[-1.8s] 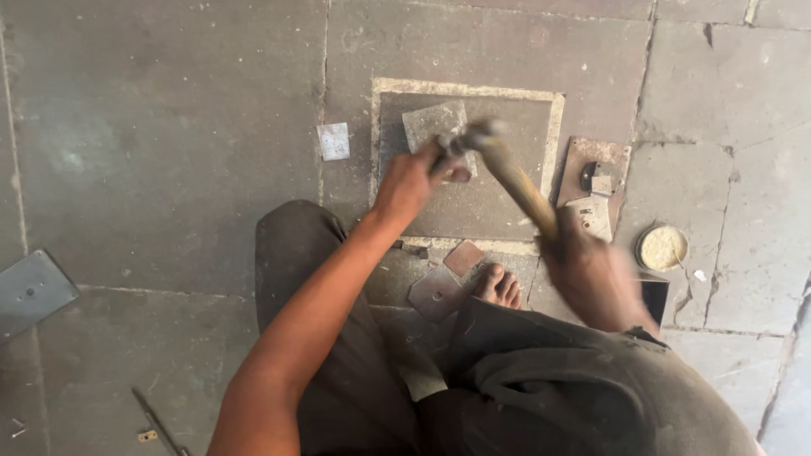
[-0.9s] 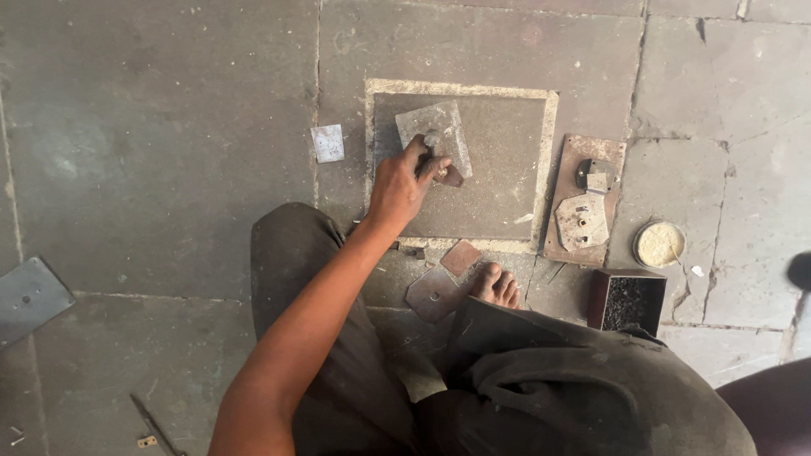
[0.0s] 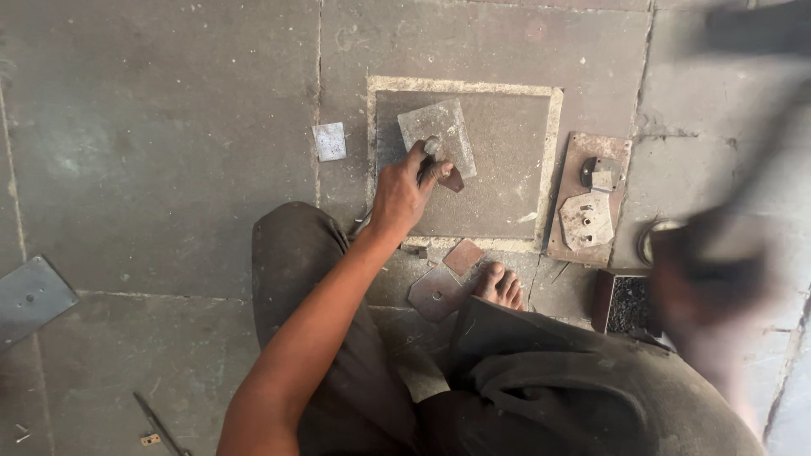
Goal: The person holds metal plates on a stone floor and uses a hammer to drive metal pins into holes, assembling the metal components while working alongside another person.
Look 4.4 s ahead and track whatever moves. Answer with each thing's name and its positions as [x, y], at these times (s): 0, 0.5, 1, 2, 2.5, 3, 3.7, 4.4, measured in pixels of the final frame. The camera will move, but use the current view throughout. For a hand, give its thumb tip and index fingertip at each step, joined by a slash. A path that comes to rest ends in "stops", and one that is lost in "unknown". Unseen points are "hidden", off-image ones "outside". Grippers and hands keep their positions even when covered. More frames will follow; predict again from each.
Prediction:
ball-peen hammer with wooden handle: [754, 165] [499, 213] [639, 153] [549, 220] [772, 248] [784, 181] [603, 156] [514, 272]
small rusty tapered plate with hole: [451, 179] [448, 182] [446, 186] [448, 150] [446, 153] [443, 151] [439, 153] [434, 157]
thick dark steel punch: [430, 153] [442, 175] [441, 163] [439, 131] [441, 136] [430, 136] [423, 137] [372, 191]
left hand: [449, 166]/[433, 149] [451, 174]/[445, 153] [452, 169]/[443, 152] [450, 139]/[443, 120] [451, 145]/[438, 118] [446, 141]/[432, 124] [445, 148]/[430, 136] [374, 196]/[362, 186]
right hand: [660, 250]/[683, 249] [532, 263]/[545, 252] [608, 252]/[633, 246] [532, 280]/[555, 274] [759, 218]/[731, 241] [627, 221]/[652, 230] [552, 224]/[584, 212] [491, 201]/[503, 181]

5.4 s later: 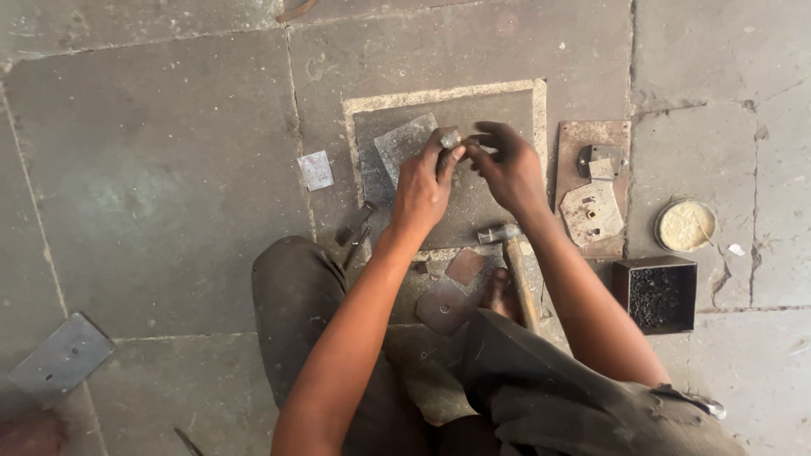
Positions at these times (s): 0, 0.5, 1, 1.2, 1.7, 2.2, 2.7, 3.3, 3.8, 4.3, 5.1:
ball-peen hammer with wooden handle: [518, 272] [520, 258] [522, 173] [593, 160] [556, 160] [568, 165] [613, 166] [594, 192] [506, 109] [535, 183] [525, 233]
small rusty tapered plate with hole: [466, 149] [463, 149] [465, 152] [467, 149] [464, 147] [464, 145] [465, 145] [464, 141] [454, 151] [459, 235] [441, 280]
medium steel punch: [446, 149] [440, 145] [452, 154] [453, 151] [451, 151] [447, 146] [449, 146] [450, 149] [423, 144] [439, 254] [436, 298]
left hand: [456, 146]/[457, 133] [453, 150]/[447, 134] [457, 150]/[460, 134] [454, 145]/[460, 131] [453, 149]/[453, 138] [453, 146]/[449, 133] [454, 145]/[450, 130] [457, 152]/[447, 132] [429, 148]/[432, 143] [442, 230]/[458, 226] [441, 266]/[454, 265]
right hand: [472, 150]/[480, 127] [515, 281]/[534, 262] [542, 218]/[535, 180] [586, 225]/[622, 170] [567, 214]/[575, 167] [585, 227]/[603, 188] [591, 230]/[635, 202] [561, 223]/[560, 234] [477, 140]/[492, 128] [483, 224]/[501, 205] [471, 271]/[496, 253]

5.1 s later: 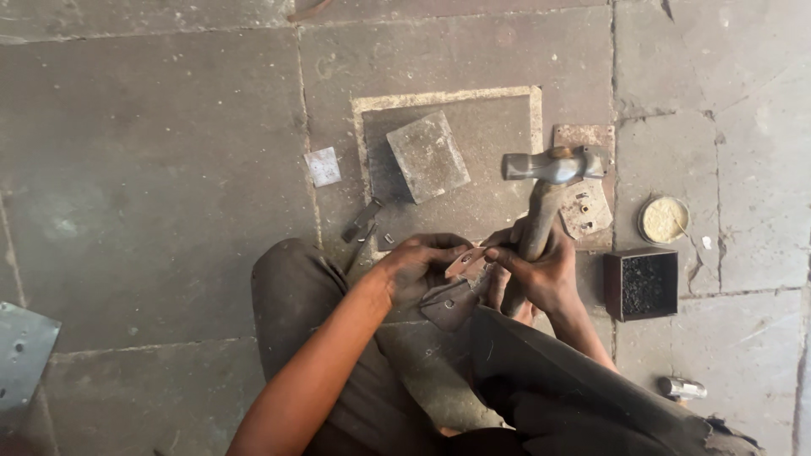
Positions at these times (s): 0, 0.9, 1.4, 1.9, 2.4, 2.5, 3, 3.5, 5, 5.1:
ball-peen hammer with wooden handle: [540, 218] [526, 201] [493, 191] [464, 183] [465, 170] [493, 158] [456, 185] [464, 175] [494, 175] [507, 164]
small rusty tapered plate with hole: [465, 262] [451, 225] [423, 158] [415, 163] [420, 158] [422, 158] [417, 161] [417, 158] [422, 165] [423, 174]
left hand: [462, 251]/[472, 251] [445, 228]/[441, 223] [397, 159]/[386, 160] [401, 164]/[395, 168] [390, 166]/[382, 155] [393, 171]/[386, 158] [412, 180]/[392, 151] [413, 174]/[391, 149] [402, 170]/[397, 170] [410, 184]/[403, 192]
right hand: [493, 253]/[515, 236] [492, 239]/[511, 223] [508, 252]/[526, 203] [492, 237]/[484, 197] [484, 229]/[481, 187] [496, 224]/[509, 182] [482, 231]/[476, 192] [480, 230]/[485, 186] [501, 232]/[519, 185] [514, 237]/[539, 188]

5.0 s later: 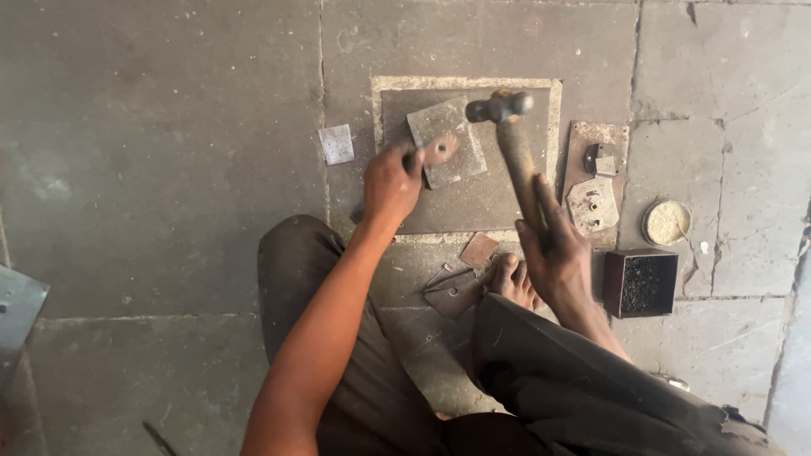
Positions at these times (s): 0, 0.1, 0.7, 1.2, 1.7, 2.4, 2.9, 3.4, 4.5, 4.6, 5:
ball-peen hammer with wooden handle: [520, 165] [533, 155] [484, 196] [503, 174] [501, 164] [481, 174] [482, 197] [486, 186] [520, 161] [505, 162] [516, 173]
left hand: [420, 154]/[415, 153] [426, 169]/[418, 176] [423, 159]/[416, 168] [445, 172]/[435, 152] [444, 168]/[433, 142] [433, 154]/[408, 147] [441, 138]/[405, 104] [438, 132]/[394, 103] [442, 167]/[429, 154] [439, 168]/[425, 152] [425, 162]/[416, 149]
right hand: [520, 222]/[545, 176] [533, 228]/[564, 181] [509, 250]/[505, 213] [515, 226]/[523, 186] [516, 222]/[521, 181] [503, 223]/[499, 184] [501, 241]/[499, 205] [503, 240]/[508, 198] [526, 222]/[543, 182] [519, 222]/[529, 183] [517, 230]/[535, 189]

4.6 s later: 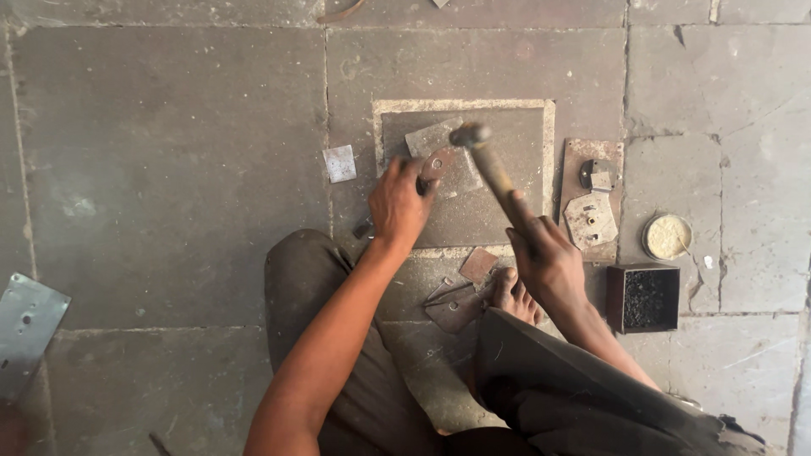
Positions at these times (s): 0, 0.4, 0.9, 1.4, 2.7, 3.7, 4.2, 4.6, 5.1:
ball-peen hammer with wooden handle: [497, 177] [511, 188] [520, 271] [520, 271] [520, 271] [531, 235] [520, 183] [687, 223] [539, 182]
small rusty tapered plate with hole: [438, 163] [439, 167] [441, 162] [480, 189] [459, 177] stops
thin pointed steel punch: hidden hidden hidden [457, 319] [401, 144] [446, 160] [443, 165] [450, 160] [451, 164]
left hand: [436, 184]/[423, 169] [422, 178]/[413, 166] [383, 237]/[385, 237] [438, 313]/[446, 307] [415, 148]/[410, 144] [455, 170]/[451, 151] [449, 164]/[455, 151] [456, 171]/[455, 147] [452, 172]/[456, 142]
right hand: [512, 234]/[519, 196] [512, 243]/[529, 203] [473, 201]/[469, 164] [478, 195]/[483, 183] [471, 180]/[472, 166] [531, 264]/[552, 247] [550, 233]/[565, 226] [581, 219]/[595, 196] [563, 218]/[576, 233]

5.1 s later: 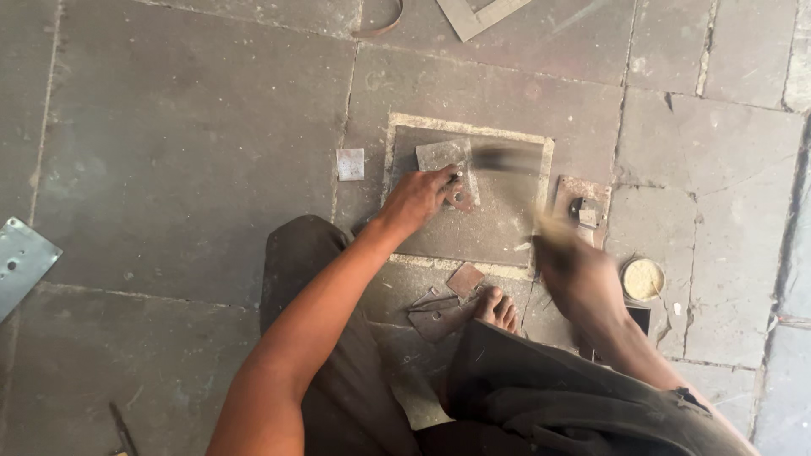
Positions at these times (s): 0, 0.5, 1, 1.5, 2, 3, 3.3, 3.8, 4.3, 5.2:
ball-peen hammer with wooden handle: [532, 203] [513, 218] [485, 283] [485, 283] [485, 283] [725, 246] [771, 157] [759, 236] [527, 216] [517, 276]
small rusty tapered plate with hole: [460, 198] [459, 198] [497, 200] [470, 196] [449, 205] [447, 205] [448, 207] [447, 206] [453, 187] [440, 168]
thin pointed steel punch: [454, 180] [449, 183] [465, 198] [459, 200] [437, 170] [456, 179] [452, 181] [451, 181] [449, 189] hidden
left hand: [454, 188]/[461, 160] [450, 185]/[455, 172] [477, 203]/[479, 204] [477, 199]/[475, 193] [451, 175]/[448, 177] [450, 189]/[459, 164] [457, 187]/[458, 169] [454, 185]/[456, 175] [452, 193]/[456, 179] [448, 184]/[428, 159]
right hand: [550, 237]/[560, 255] [526, 267]/[539, 264] [503, 222]/[506, 212] [482, 207]/[481, 196] [454, 202]/[459, 194] [585, 222]/[606, 201] [665, 219]/[664, 222] [632, 245]/[632, 243] [522, 257]/[544, 215] [500, 307]/[520, 286]

